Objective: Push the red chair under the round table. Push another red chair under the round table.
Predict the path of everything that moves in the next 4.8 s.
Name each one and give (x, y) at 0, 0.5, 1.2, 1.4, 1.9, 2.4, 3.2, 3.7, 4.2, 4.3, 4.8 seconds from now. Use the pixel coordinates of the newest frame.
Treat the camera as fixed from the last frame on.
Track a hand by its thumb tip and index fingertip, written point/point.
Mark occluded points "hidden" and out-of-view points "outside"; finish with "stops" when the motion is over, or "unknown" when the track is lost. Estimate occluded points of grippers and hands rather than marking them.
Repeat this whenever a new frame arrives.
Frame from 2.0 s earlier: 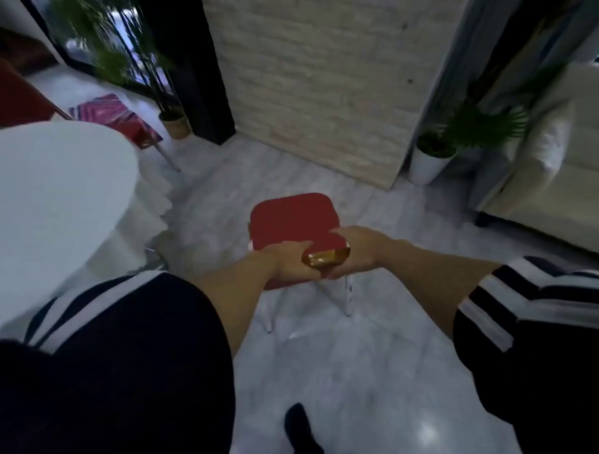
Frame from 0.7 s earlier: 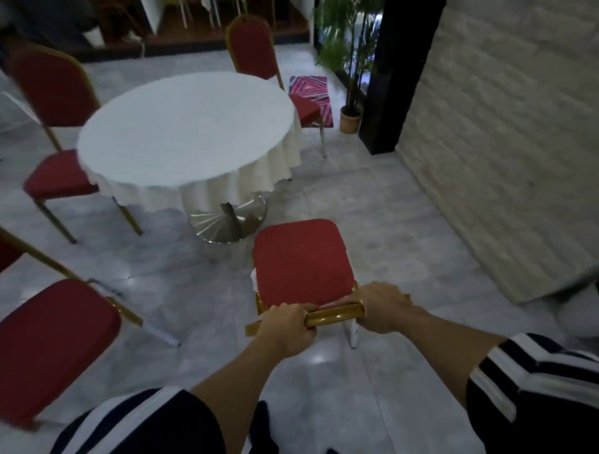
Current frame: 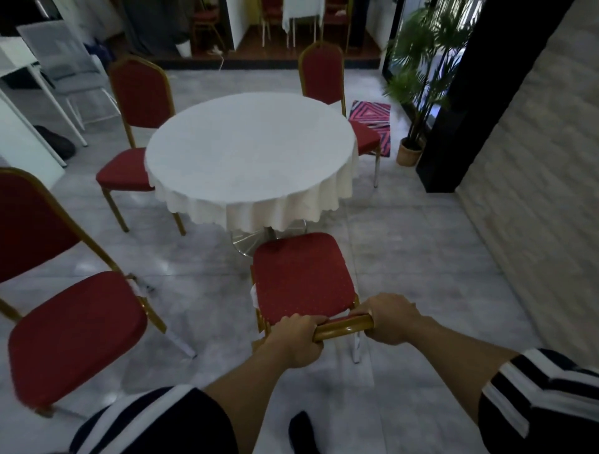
red chair with gold frame: (304, 290) (287, 260) (288, 253) (291, 252) (321, 68) stops
left hand: (319, 340)/(328, 334) (298, 256)/(308, 252) (286, 243)/(301, 239) (315, 232)/(299, 224) (398, 139)/(383, 125) (436, 104)/(423, 96) (427, 48)/(415, 45) (410, 32)/(399, 30) (395, 19)/(385, 17) (392, 20)/(383, 18) (383, 11)/(373, 10)
right hand: (368, 324)/(353, 326) (335, 249)/(322, 251) (327, 233)/(323, 234) (323, 230)/(314, 223) (409, 150)/(409, 145) (453, 99)/(458, 92) (441, 48)/(444, 44) (422, 33)/(423, 31) (406, 17)/(406, 17) (403, 17)/(403, 17) (387, 14)/(384, 13)

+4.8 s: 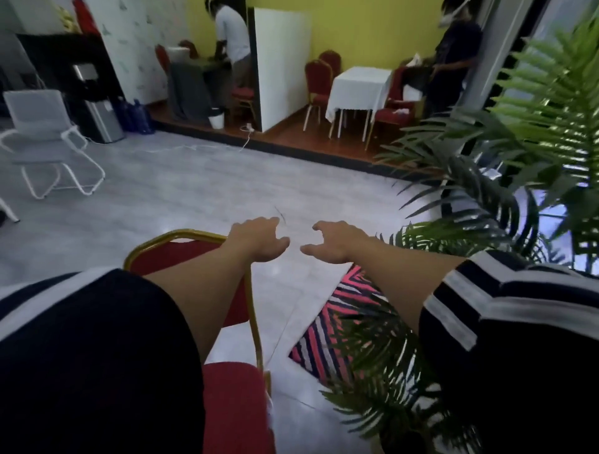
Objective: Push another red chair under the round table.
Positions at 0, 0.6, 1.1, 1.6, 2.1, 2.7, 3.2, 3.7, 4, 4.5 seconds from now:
red chair with gold frame: (225, 351) (225, 351) (225, 351) (225, 351) (225, 351) (225, 351) (209, 353) (209, 351) (204, 341) (207, 314)
left hand: (286, 237)/(274, 218) (248, 180)/(235, 176) (188, 182)/(172, 182) (138, 183)/(111, 192) (141, 229)/(117, 253) (172, 221)/(170, 247) (208, 237)/(206, 250) (216, 252)/(197, 268) (218, 250)/(200, 266) (250, 253)/(235, 259)
right hand: (299, 247)/(314, 226) (255, 186)/(263, 174) (205, 187)/(200, 173) (158, 192)/(131, 187) (167, 228)/(126, 244) (184, 219)/(156, 246) (185, 236)/(182, 251) (181, 249)/(183, 252) (181, 247)/(180, 243) (219, 233)/(216, 231)

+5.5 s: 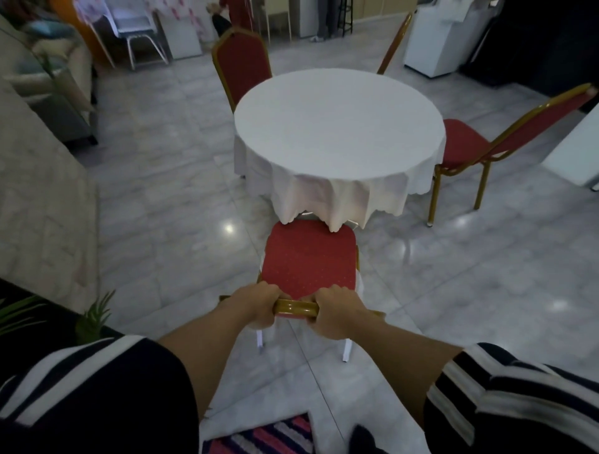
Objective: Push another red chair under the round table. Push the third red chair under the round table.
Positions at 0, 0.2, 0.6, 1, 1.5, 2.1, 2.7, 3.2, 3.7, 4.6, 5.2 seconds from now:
red chair with gold frame: (307, 276) (304, 259) (298, 222) (294, 214) (292, 218) (369, 196) stops
red chair with gold frame: (485, 150) (485, 150) (485, 150) (485, 150) (485, 150) (485, 150) (485, 150) (485, 150) (485, 150) (485, 150) (516, 114)
left hand: (263, 311)/(291, 310) (258, 284)/(280, 287) (259, 224)/(278, 227) (253, 201)/(270, 209) (268, 208)/(277, 201) (401, 131)/(402, 117) (556, 130)/(549, 111) outside outside (587, 91)/(565, 87) (558, 105)/(555, 107)
right hand: (306, 315)/(311, 314) (298, 288)/(296, 285) (294, 227)/(284, 223) (285, 206)/(278, 203) (277, 209)/(283, 206) (402, 131)/(429, 126) (571, 140)/outside outside outside (598, 86)/(586, 73) (573, 98)/(561, 103)

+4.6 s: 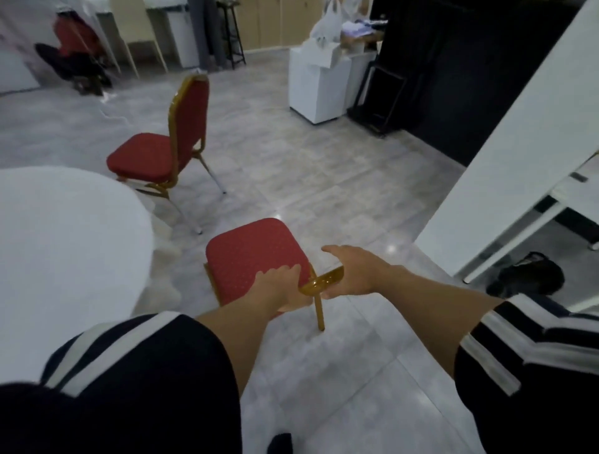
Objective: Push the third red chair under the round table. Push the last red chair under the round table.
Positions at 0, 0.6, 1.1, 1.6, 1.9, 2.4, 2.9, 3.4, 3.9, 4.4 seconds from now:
red chair with gold frame: (267, 271) (269, 275) (268, 279) (256, 299) (261, 330) (260, 337) (216, 330) (196, 332) (193, 333) (196, 326)
left hand: (316, 295)/(299, 266) (288, 303)/(293, 297) (293, 308)/(299, 295) (323, 319)/(322, 309) (365, 322)/(354, 310) (369, 325)/(356, 303) (285, 325)/(281, 299) (236, 307)/(227, 279) (250, 296)/(221, 287) (223, 219)/(190, 229)
right hand: (319, 297)/(323, 247) (315, 287)/(302, 289) (319, 290)/(312, 293) (339, 289)/(328, 300) (369, 284)/(365, 298) (368, 284)/(362, 296) (295, 277)/(303, 278) (242, 271)/(237, 280) (246, 276)/(237, 278) (230, 212)/(204, 203)

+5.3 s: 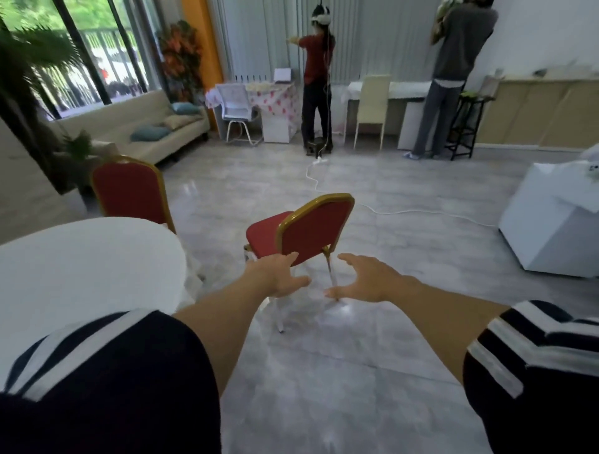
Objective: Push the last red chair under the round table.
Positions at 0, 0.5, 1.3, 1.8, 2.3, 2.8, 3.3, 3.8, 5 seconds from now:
red chair with gold frame: (295, 239) (295, 239) (295, 239) (296, 238) (292, 238) (286, 258) (293, 277) (282, 279) (236, 293)
left hand: (311, 276)/(294, 250) (342, 213)/(330, 195) (326, 209)/(311, 196) (310, 214)/(317, 213) (315, 210)/(319, 211) (345, 211)/(344, 213) (358, 209)/(352, 211) (343, 214)/(338, 213) (274, 226)/(272, 226)
right hand: (323, 293)/(339, 254) (351, 213)/(365, 190) (333, 205)/(324, 188) (329, 205)/(322, 209) (331, 203)/(324, 208) (343, 197)/(337, 206) (345, 197)/(342, 207) (333, 202)/(331, 210) (267, 211)/(264, 219)

